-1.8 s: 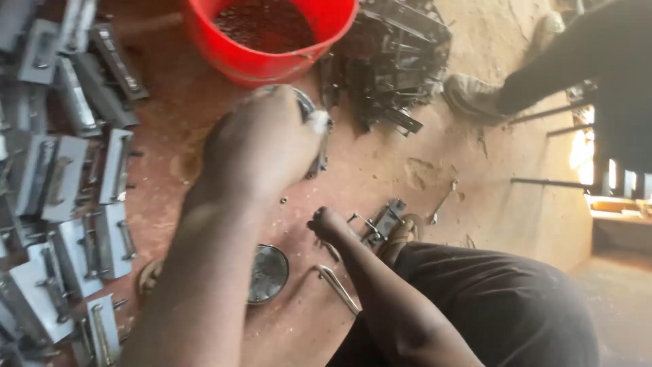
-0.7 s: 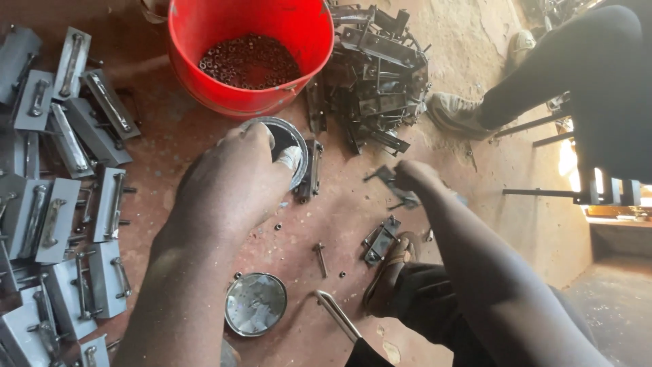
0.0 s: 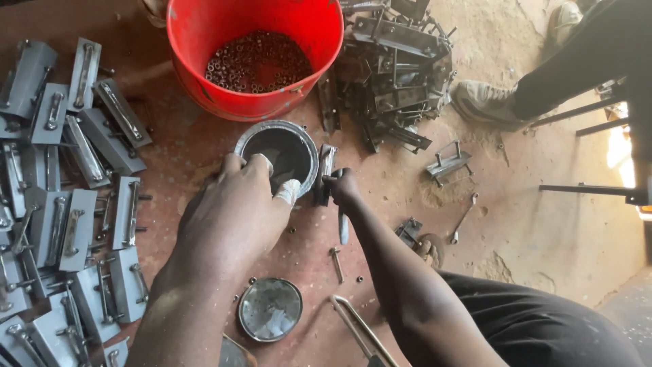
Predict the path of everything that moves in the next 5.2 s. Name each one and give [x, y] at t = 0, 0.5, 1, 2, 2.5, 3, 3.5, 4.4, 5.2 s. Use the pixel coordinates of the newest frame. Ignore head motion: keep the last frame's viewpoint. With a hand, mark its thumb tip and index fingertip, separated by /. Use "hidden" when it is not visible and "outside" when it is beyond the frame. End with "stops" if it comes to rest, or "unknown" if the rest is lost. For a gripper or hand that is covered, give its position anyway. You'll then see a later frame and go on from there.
open tin of grey paint: [276, 160] [251, 195] [286, 205] stops
grey paintbrush: [342, 214] [381, 243] [449, 233] [334, 294] [311, 214] [338, 230] [360, 244] [376, 248] [355, 246]
metal angle bracket with two holes: [325, 175] [357, 208] [426, 261] hidden [382, 211] [411, 246] [235, 214] [221, 201] [220, 193]
U-shaped double bolt bar: hidden hidden hidden [297, 137] [260, 168] [251, 158] [192, 186] [178, 189] [173, 189]
left hand: [286, 185]/[263, 184] [293, 184]/[270, 185] [329, 197]/[311, 213] [249, 122]/[233, 130] [278, 123]/[305, 148] [298, 153]/[304, 186] [196, 115]/[232, 116] [184, 111]/[210, 110] [173, 117]/[205, 114]
right hand: [324, 176]/[334, 179] [362, 206]/[366, 215] [409, 150]/[410, 165] [285, 199]/[281, 219] [285, 217]/[284, 192] [293, 219]/[295, 203] [297, 195]/[293, 188] [291, 173]/[293, 183] [277, 207]/[289, 187]

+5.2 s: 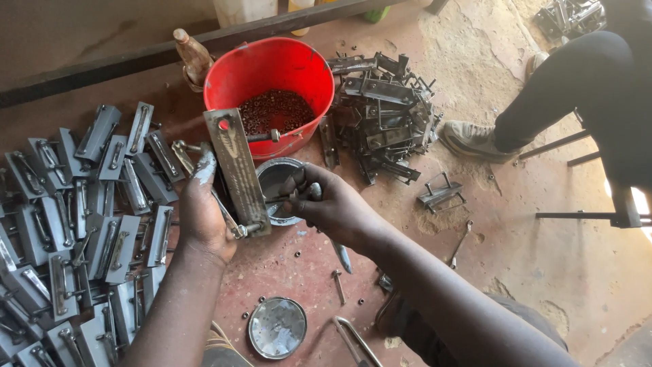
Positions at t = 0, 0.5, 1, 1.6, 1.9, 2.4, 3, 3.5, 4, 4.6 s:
grey paintbrush: [334, 236] [330, 240] [326, 246] [339, 215] [336, 221] [330, 230] [330, 232] [325, 225] [325, 224] [326, 236]
metal angle bracket with two holes: [238, 173] [239, 175] [242, 177] [272, 191] [272, 194] [263, 194] [267, 192] [267, 194] [268, 195] [266, 190]
U-shaped double bolt bar: [209, 192] [212, 194] [213, 194] [235, 188] [235, 189] [225, 191] stops
left hand: [213, 145]/[232, 145] [210, 143]/[230, 147] [218, 141]/[240, 145] [271, 154]/[277, 179] [281, 152]/[281, 179] [268, 147]/[273, 178] [260, 151]/[267, 181] [268, 150]/[277, 178] [267, 152]/[274, 180] [259, 152]/[267, 176]
right hand: [277, 206]/[287, 194] [285, 200]/[287, 183] [283, 190]/[290, 187] [299, 180]/[309, 168] [304, 166]/[310, 172] [313, 148]/[307, 171] [308, 156]/[307, 174] [303, 169]/[303, 167] [305, 176]/[305, 169] [309, 161]/[305, 175]

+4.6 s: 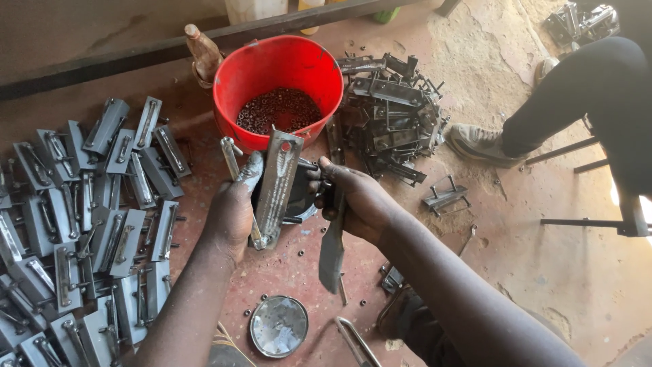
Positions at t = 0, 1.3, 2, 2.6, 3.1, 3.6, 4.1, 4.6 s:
grey paintbrush: [333, 236] [313, 245] [344, 259] [322, 261] [319, 265] [318, 265] [322, 256] hidden
metal angle bracket with two holes: [276, 189] [245, 177] [288, 171] [222, 163] [233, 161] [236, 169] [238, 158] [216, 146]
U-shaped double bolt bar: [238, 186] [280, 167] [281, 156] [195, 198] [202, 198] [216, 213] [218, 215] [210, 215]
U-shaped double bolt bar: hidden hidden hidden [244, 152] [261, 154] [260, 156] [264, 155] [237, 138]
left hand: [271, 149]/[278, 174] [228, 176]/[225, 172] [291, 152]/[285, 165] [193, 148]/[222, 142] [206, 143]/[235, 134] [197, 136]/[242, 148] [200, 136]/[232, 147] [203, 161]/[223, 159]
right hand: [319, 161]/[314, 175] [276, 180]/[276, 189] [275, 186]/[287, 187] [280, 184]/[283, 205] [266, 200]/[274, 215] [272, 198]/[277, 215] [271, 204]/[274, 217] [288, 170]/[293, 168]

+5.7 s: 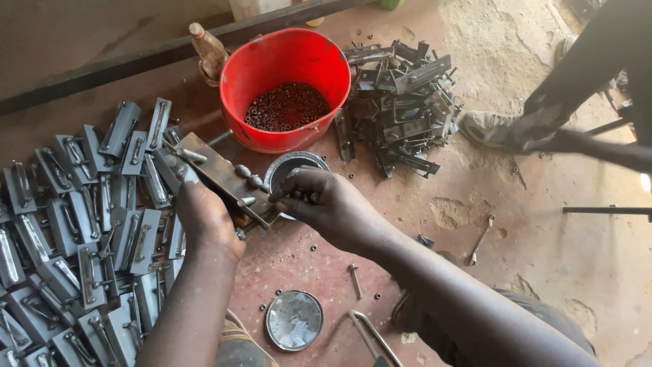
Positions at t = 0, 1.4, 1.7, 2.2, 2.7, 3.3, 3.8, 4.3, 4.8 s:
grey paintbrush: hidden [363, 247] [365, 249] [343, 246] [360, 226] [358, 255] [353, 248] [375, 254] [363, 261]
metal angle bracket with two holes: [226, 181] [223, 178] [224, 178] [221, 178] [212, 176] [291, 190] [280, 184] [219, 174] [258, 181]
U-shaped double bolt bar: [238, 228] [244, 228] [244, 228] [245, 227] [235, 225] [261, 243] [279, 256] [302, 239] [271, 254]
U-shaped double bolt bar: [219, 179] [227, 175] [226, 175] [227, 175] [216, 170] [295, 182] [281, 189] [219, 171] [264, 178]
left hand: [201, 152]/[222, 158] [198, 143]/[224, 153] [199, 141]/[222, 149] [199, 150]/[216, 153] [191, 133]/[215, 145] [285, 173]/[288, 176] [271, 181]/[268, 179] [203, 169]/[202, 163] [255, 184]/[249, 176]
right hand: [275, 206]/[276, 199] [271, 209]/[278, 195] [272, 195]/[280, 199] [264, 223]/[268, 199] [308, 161]/[318, 180] [282, 209]/[295, 198] [290, 194]/[293, 192] [297, 224]/[299, 229] [280, 202]/[292, 211]

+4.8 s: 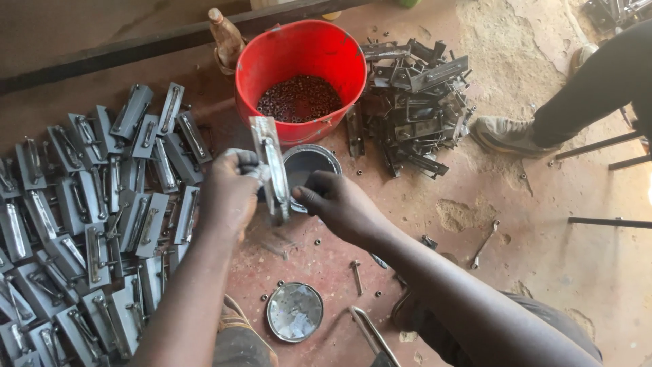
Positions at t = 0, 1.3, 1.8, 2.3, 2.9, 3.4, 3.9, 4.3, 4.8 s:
grey paintbrush: [372, 255] hidden [366, 216] [357, 205] [388, 181] [349, 167] [351, 184] [343, 223] [330, 217]
metal angle bracket with two holes: [270, 169] [257, 181] [293, 169] [305, 133] [242, 121] [211, 110] [209, 103] [214, 106] [218, 108]
U-shaped double bolt bar: [275, 245] [228, 280] stops
U-shaped double bolt bar: [274, 168] [299, 213] [299, 199] [299, 186] [299, 186] [300, 181] [302, 177] [336, 213] [303, 242]
left hand: [268, 172]/[262, 164] [246, 171]/[252, 167] [271, 173]/[271, 171] [271, 141]/[270, 139] [222, 117]/[228, 124] [193, 101]/[202, 106] [186, 96]/[197, 97] [184, 97]/[204, 101] [190, 101]/[209, 106]
right hand: [292, 192]/[303, 202] [300, 221]/[304, 198] [322, 154]/[331, 158] [350, 124]/[352, 137] [330, 190]/[334, 191] [307, 197]/[311, 193] [295, 170]/[295, 168] [303, 187]/[308, 189] [306, 187]/[305, 182]

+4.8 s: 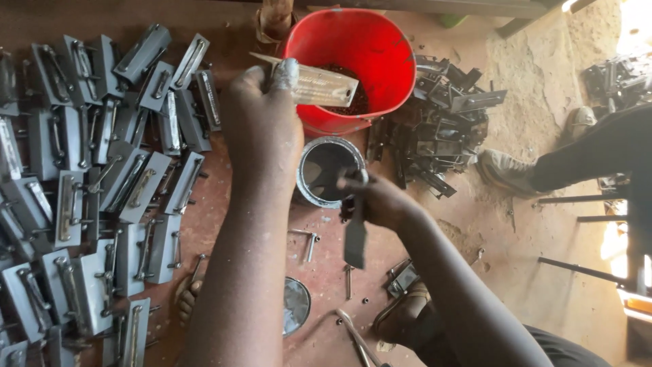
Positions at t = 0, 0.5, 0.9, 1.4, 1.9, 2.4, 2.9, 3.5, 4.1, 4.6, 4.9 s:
grey paintbrush: [357, 222] [342, 170] [321, 170] [347, 166] [431, 160] [431, 135] [439, 125] [475, 117] [470, 109] [476, 114] [423, 110]
metal angle bracket with two holes: [311, 85] [305, 94] [316, 92] [331, 96] [337, 107] [391, 139] [383, 130] [368, 104] [384, 120] [350, 116] [352, 141]
left hand: [286, 69]/[298, 79] [285, 87]/[286, 86] [288, 81]/[288, 79] [306, 92]/[309, 84] [304, 112]/[310, 107] [359, 144]/[361, 136] [349, 138]/[347, 130] [333, 118]/[332, 108] [346, 135]/[346, 124] [303, 107]/[306, 107] [311, 122]/[307, 131]
right hand: [340, 187]/[335, 180] [351, 146]/[348, 165] [317, 170]/[316, 164] [355, 161]/[351, 161] [459, 153]/[445, 161] [466, 123]/[454, 133] [473, 115]/[461, 126] [511, 110]/[499, 119] [513, 101]/[495, 113] [508, 105]/[496, 115] [460, 104]/[449, 114]

